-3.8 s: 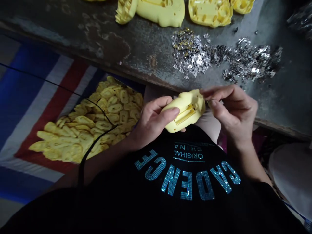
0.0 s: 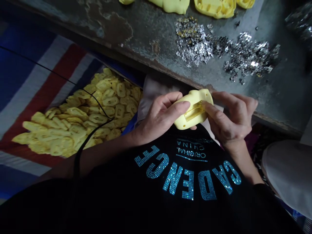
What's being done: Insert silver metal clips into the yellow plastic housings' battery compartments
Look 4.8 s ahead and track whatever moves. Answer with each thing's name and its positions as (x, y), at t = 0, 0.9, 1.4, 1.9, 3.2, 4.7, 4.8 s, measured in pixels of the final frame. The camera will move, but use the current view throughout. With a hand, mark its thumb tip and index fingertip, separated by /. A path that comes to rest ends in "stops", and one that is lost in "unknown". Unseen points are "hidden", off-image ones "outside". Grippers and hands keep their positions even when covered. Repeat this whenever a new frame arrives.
yellow plastic housing: (193, 109) (210, 119) (219, 121) (222, 120) (187, 93) (193, 89) (194, 87)
left hand: (192, 103)/(185, 112) (217, 130)/(197, 137) (230, 131)/(206, 133) unknown
right hand: (207, 110)/(199, 103) (214, 118)/(217, 96) (222, 118)/(224, 96) (223, 114)/(236, 92) (237, 80)/(235, 76) (221, 68)/(220, 71) (221, 72)/(220, 76)

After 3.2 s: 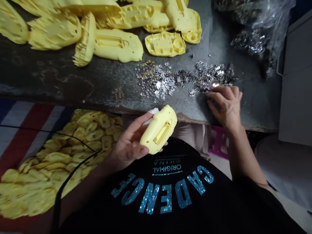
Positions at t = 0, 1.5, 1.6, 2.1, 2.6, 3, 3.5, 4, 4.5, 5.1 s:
yellow plastic housing: (159, 129) (159, 132) (159, 130) (166, 136) (165, 146) (167, 147) (168, 145) (168, 146) (167, 146) (181, 142)
small silver metal clip: hidden hidden (188, 100) (183, 128) (185, 138) (187, 142) (182, 142) (181, 138) (174, 144) hidden
left hand: (148, 152)/(151, 114) (141, 143)/(153, 114) (142, 141)/(153, 113) (149, 145)/(163, 116) (150, 157)/(165, 124) (151, 160)/(166, 124) (153, 158)/(168, 121) (156, 156)/(171, 121) (159, 160)/(170, 122) (181, 183)/(179, 128)
right hand: (208, 99)/(204, 96) (190, 93)/(190, 95) (189, 98)/(191, 100) (187, 130)/(186, 133) (185, 141)/(185, 142) (187, 145)/(185, 146) (185, 144)/(180, 145) (187, 144)/(178, 144) (189, 137)/(186, 131) (185, 141)/(187, 119)

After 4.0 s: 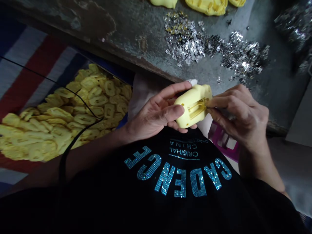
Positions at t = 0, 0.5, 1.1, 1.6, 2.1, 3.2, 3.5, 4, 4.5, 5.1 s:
yellow plastic housing: (193, 106) (192, 105) (204, 108) (160, 95) hidden hidden hidden hidden hidden hidden
yellow plastic housing: (206, 3) (206, 3) (206, 3) (206, 3) outside (189, 94) (187, 102) (184, 109) (184, 111) (188, 113)
small silver metal clip: hidden hidden hidden hidden hidden (215, 87) (206, 90) (205, 95) (205, 99) (210, 105)
left hand: (184, 106)/(197, 84) (188, 111)/(196, 84) (198, 146)/(203, 95) (148, 123)/(151, 96) (100, 99)/(101, 86) (180, 85)/(168, 94) (184, 96)/(167, 102) (185, 103)/(166, 107) (188, 106)/(169, 108) (188, 111)/(170, 110)
right hand: (209, 111)/(201, 108) (211, 106)/(213, 97) (205, 110)/(218, 82) (181, 83)/(178, 51) (209, 9)/(209, 8) (215, 89)/(213, 89) (209, 98)/(205, 95) (205, 106)/(200, 102) (207, 105)/(202, 104) (212, 108)/(211, 108)

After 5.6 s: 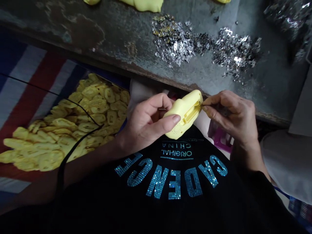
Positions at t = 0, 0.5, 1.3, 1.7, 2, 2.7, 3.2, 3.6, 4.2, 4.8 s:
yellow plastic housing: (183, 114) (192, 115) (192, 112) (191, 111) (190, 112) (206, 120) (208, 130) (184, 97) (181, 91) (178, 89)
left hand: (183, 118)/(168, 120) (183, 113)/(170, 117) (185, 111)/(167, 116) (184, 110)/(167, 114) (187, 113)/(170, 116) (180, 157)/(195, 109) (188, 163)/(215, 116) (171, 71)/(178, 91) (172, 101)/(171, 94) (167, 89)/(170, 92)
right hand: (204, 108)/(203, 110) (211, 110)/(210, 113) (208, 107)/(211, 111) (208, 105)/(209, 108) (204, 106)/(206, 96) (206, 111)/(212, 101) (211, 120)/(218, 105) (195, 117)/(196, 106) (191, 107)/(192, 97) (226, 76)/(224, 72)

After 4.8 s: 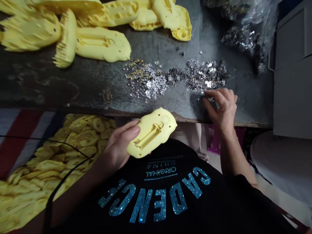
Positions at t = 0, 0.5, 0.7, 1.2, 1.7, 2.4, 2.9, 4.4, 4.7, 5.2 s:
yellow plastic housing: (152, 133) (153, 132) (156, 132) (156, 134) (151, 134) (157, 136) (155, 158) (161, 154) (160, 153) (163, 152)
small silver metal clip: hidden hidden hidden hidden (176, 101) (173, 128) (169, 149) (171, 144) stops
left hand: (146, 127)/(152, 125) (147, 126)/(153, 125) (150, 127)/(156, 127) (149, 128)/(155, 126) (146, 130)/(152, 128) (147, 129)/(151, 136) (160, 159)/(162, 154) (163, 152)/(169, 150) (162, 150)/(168, 148) (166, 154)/(172, 146)
right hand: (202, 97)/(201, 93) (199, 99)/(196, 97) (186, 100)/(187, 86) (200, 102)/(199, 101) (177, 99)/(177, 100) (174, 130)/(172, 129) (172, 152)/(170, 153) (179, 145)/(176, 147) (182, 147)/(170, 150) (183, 146)/(173, 149)

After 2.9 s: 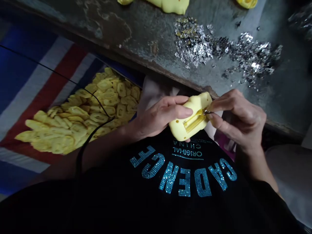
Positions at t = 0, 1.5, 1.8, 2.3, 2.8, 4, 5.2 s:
yellow plastic housing: (191, 116) (195, 116) (196, 114) (197, 115) (198, 114) (203, 115) (203, 117)
left hand: (199, 117)/(196, 116) (202, 112)/(202, 116) (201, 110)/(203, 113) (203, 115)/(205, 114) (200, 113)/(202, 116) (208, 122)/(207, 120) (208, 115)/(204, 116)
right hand: (208, 116)/(208, 115) (214, 114)/(211, 114) (213, 119)/(206, 114) (214, 119)/(208, 116) (216, 114)/(213, 111) (209, 114)/(213, 120) (213, 121)/(212, 114)

